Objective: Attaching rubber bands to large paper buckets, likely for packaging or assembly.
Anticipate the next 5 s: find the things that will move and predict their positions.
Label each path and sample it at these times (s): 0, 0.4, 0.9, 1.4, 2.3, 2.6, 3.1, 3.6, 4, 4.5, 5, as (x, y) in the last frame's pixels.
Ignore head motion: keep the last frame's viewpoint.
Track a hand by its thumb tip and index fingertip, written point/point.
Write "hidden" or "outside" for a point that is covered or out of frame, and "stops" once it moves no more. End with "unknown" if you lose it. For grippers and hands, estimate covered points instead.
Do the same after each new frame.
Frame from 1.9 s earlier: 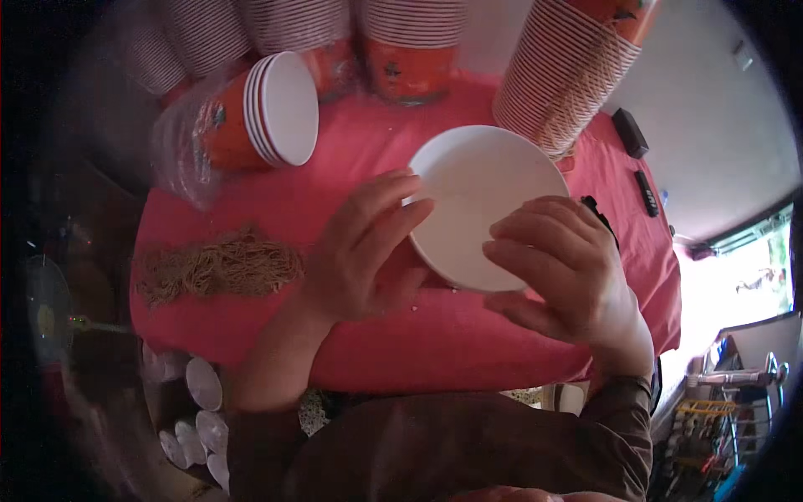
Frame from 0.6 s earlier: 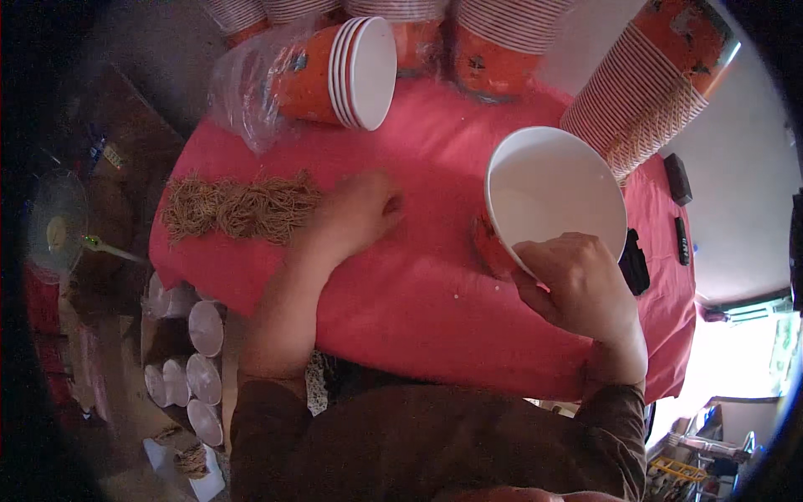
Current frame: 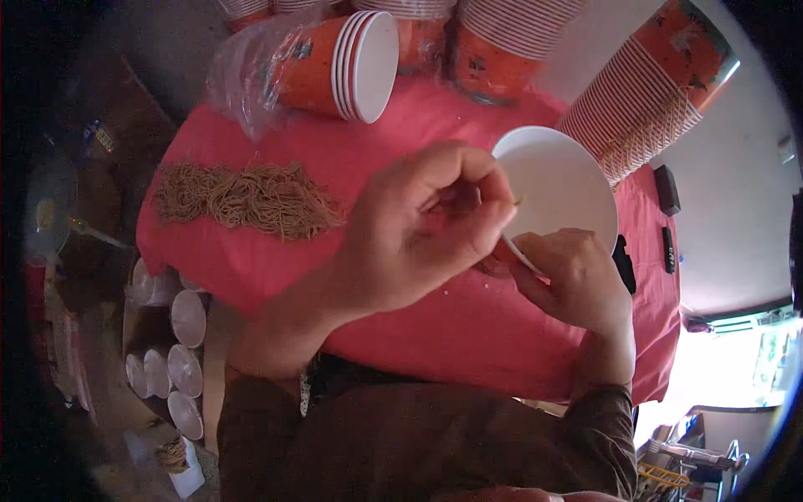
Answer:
piece of brown twine: (514, 205) (487, 215) (489, 215) (499, 223) (495, 233) (496, 232) (544, 184) (586, 213) (554, 234) (543, 209) (524, 210)
left hand: (493, 221)/(492, 198) (476, 221)/(473, 213) (479, 213)/(488, 217) (479, 230)/(482, 222) (482, 243)/(475, 235) (487, 240)/(479, 231) (475, 221)/(476, 204) (456, 193)/(457, 181) (455, 202)/(473, 198) (458, 202)/(466, 189) (457, 202)/(465, 197)
right hand: (518, 276)/(526, 256) (525, 263)/(535, 224) (506, 233)/(499, 202) (512, 233)/(517, 209) (520, 233)/(516, 221) (514, 232)/(514, 223) (646, 158)/(643, 150) (769, 226)/(766, 231) (559, 216)/(552, 186) (554, 217)/(545, 202) (544, 210)/(538, 202)

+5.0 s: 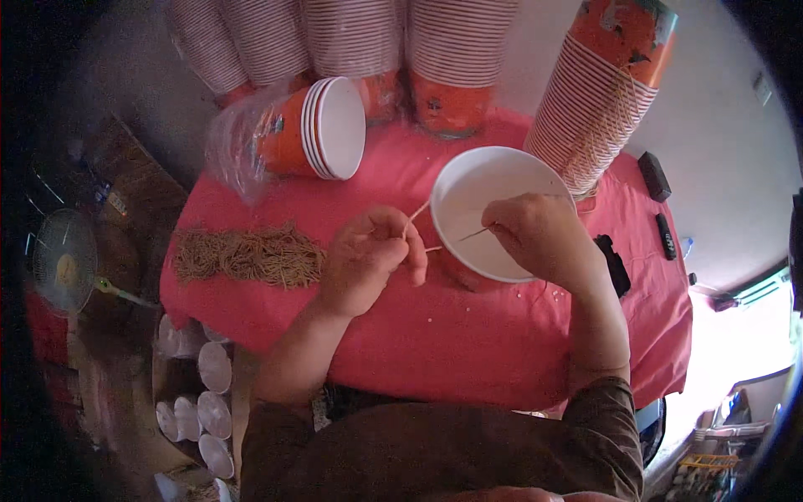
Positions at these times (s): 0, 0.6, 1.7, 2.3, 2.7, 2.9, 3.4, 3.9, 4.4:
piece of brown twine: (477, 233) (471, 229) (487, 225) (449, 274) (442, 277) (449, 286) stops
left hand: (402, 240)/(409, 235) (449, 236)/(449, 228) (434, 231)/(440, 223) (438, 235)/(440, 231) (446, 248)/(450, 237) (446, 254)/(445, 243) (442, 249)/(437, 240) stops
right hand: (507, 228)/(501, 223) (499, 221)/(489, 212) (506, 199)/(509, 190) (468, 239)/(470, 228) (463, 241)/(467, 230) (462, 244)/(465, 232) (462, 252)/(463, 241) (461, 256)/(459, 239) (458, 258)/(460, 239)

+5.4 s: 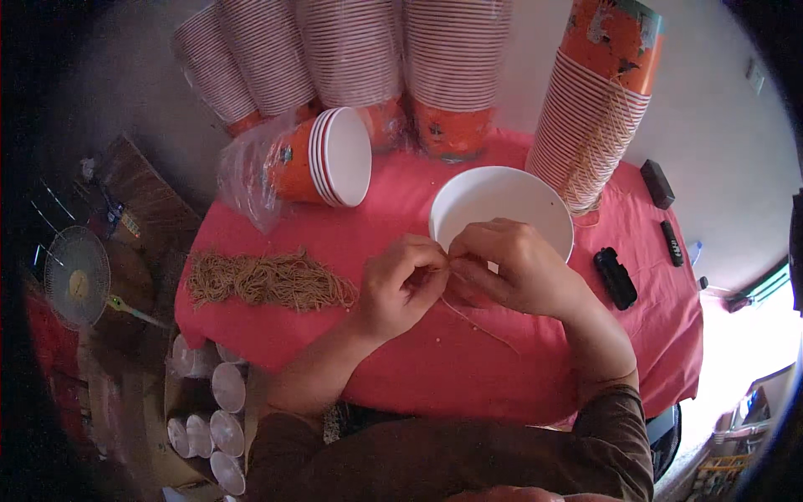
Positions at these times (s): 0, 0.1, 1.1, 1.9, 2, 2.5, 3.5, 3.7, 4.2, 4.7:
piece of brown twine: (452, 306) (452, 306) (441, 296) (450, 294) (449, 295) (447, 287) (451, 285) (454, 286) (449, 287) (447, 292)
left hand: (444, 267)/(439, 261) (444, 267)/(439, 260) (437, 261)/(435, 254) (432, 258)/(436, 255) (432, 259)/(441, 253) (435, 252)/(439, 245) (436, 247)/(443, 238) (440, 252)/(446, 243) (435, 251)/(429, 235) (445, 263)/(440, 248)
right hand: (464, 269)/(460, 259) (464, 270)/(462, 259) (459, 279)/(458, 261) (460, 273)/(456, 251) (460, 274)/(456, 251) (475, 246)/(472, 241) (466, 250)/(469, 239) (468, 250)/(472, 238) (471, 248)/(473, 236) (473, 248)/(472, 243)

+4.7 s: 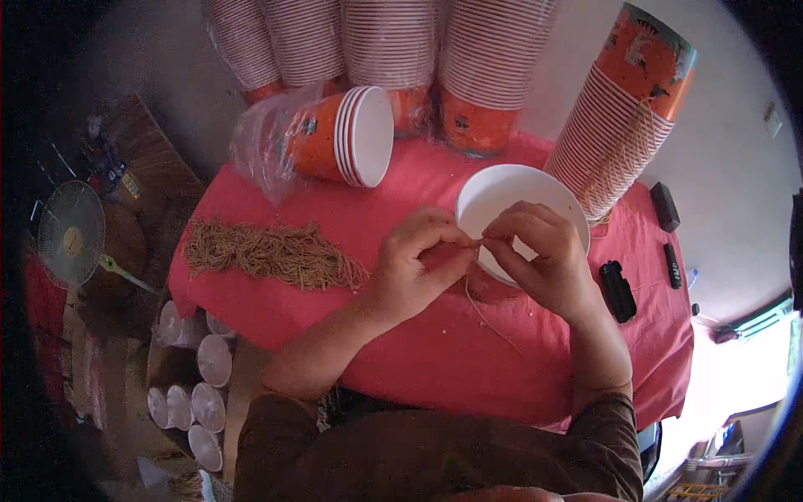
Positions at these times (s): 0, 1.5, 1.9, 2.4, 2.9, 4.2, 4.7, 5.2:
right hand: (498, 243)/(499, 238) (492, 247)/(494, 240) (487, 248)/(495, 239) (495, 243)/(498, 234) (517, 225)/(518, 217) (501, 245)/(503, 239) (495, 255)/(495, 245) (488, 260)/(487, 247)

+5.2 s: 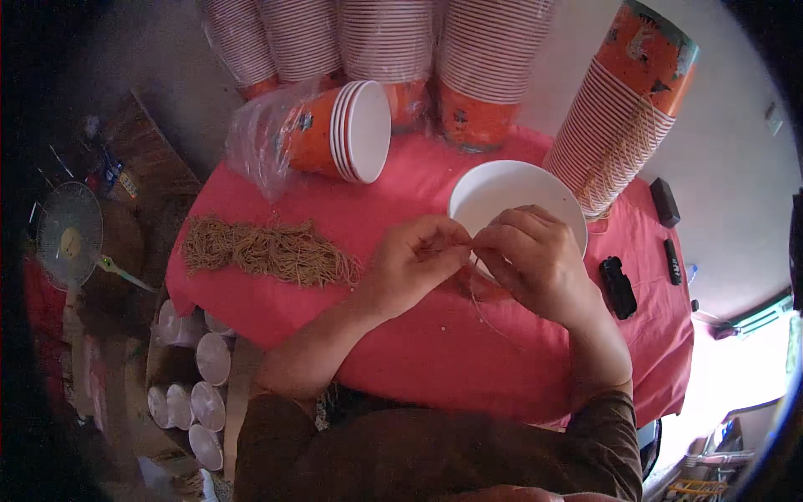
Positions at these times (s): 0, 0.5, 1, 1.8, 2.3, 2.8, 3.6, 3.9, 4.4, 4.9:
orange paper bucket with white interior: (514, 227) (514, 227) (514, 227) (514, 227) (514, 227) (514, 227) (503, 209) (508, 213) (507, 215) (516, 216)
piece of brown twine: (472, 281) (465, 278) (473, 275) (471, 275) (470, 281) (501, 239) (446, 242) (454, 248) (446, 268) (439, 275)
left hand: (461, 250)/(465, 242) (460, 243)/(460, 235) (460, 245)/(460, 237) (460, 246)/(455, 237) (463, 252)/(461, 239) (458, 247)/(452, 234) (430, 206)/(434, 196) (432, 206)/(448, 207) (453, 229)/(457, 232) (460, 239)/(458, 239)
right hand: (486, 257)/(485, 244) (497, 242)/(500, 235) (504, 245)/(503, 228) (502, 240)/(503, 225) (483, 263)/(487, 247) (518, 257)/(522, 236) (477, 315)/(479, 303) (474, 317)/(477, 307) (456, 330)/(458, 322) (441, 339)/(438, 332)

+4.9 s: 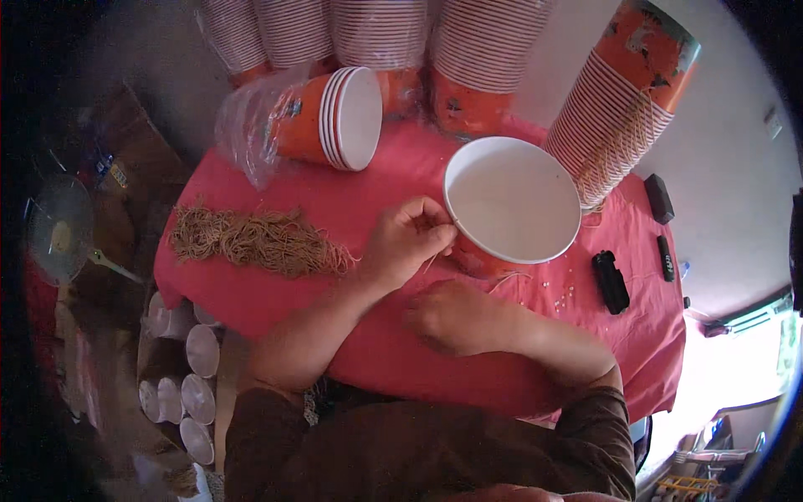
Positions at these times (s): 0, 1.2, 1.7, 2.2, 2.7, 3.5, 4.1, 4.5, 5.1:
orange paper bucket with white interior: (509, 207) (518, 205) (506, 208) (477, 212) (483, 191) stops
piece of brown twine: (429, 266) (525, 189) (556, 175) (545, 176) (559, 225) (542, 212) (545, 195) (484, 129) (455, 180)
left hand: (451, 229)/(448, 230) (471, 273)/(478, 251) (456, 223)/(452, 198) (440, 236)/(438, 218) (426, 217)/(429, 203) (473, 282)/(484, 274) (460, 247)/(463, 255) (464, 264)/(468, 250) (457, 255)/(463, 244)
right hand: (431, 332)/(428, 325) (563, 172)/(554, 175) (597, 167)/(585, 146) (623, 196)/(609, 176) (618, 218)/(602, 187) (599, 220)/(585, 187) (594, 175)/(585, 159) (501, 255)/(490, 214) (487, 260)/(485, 241)

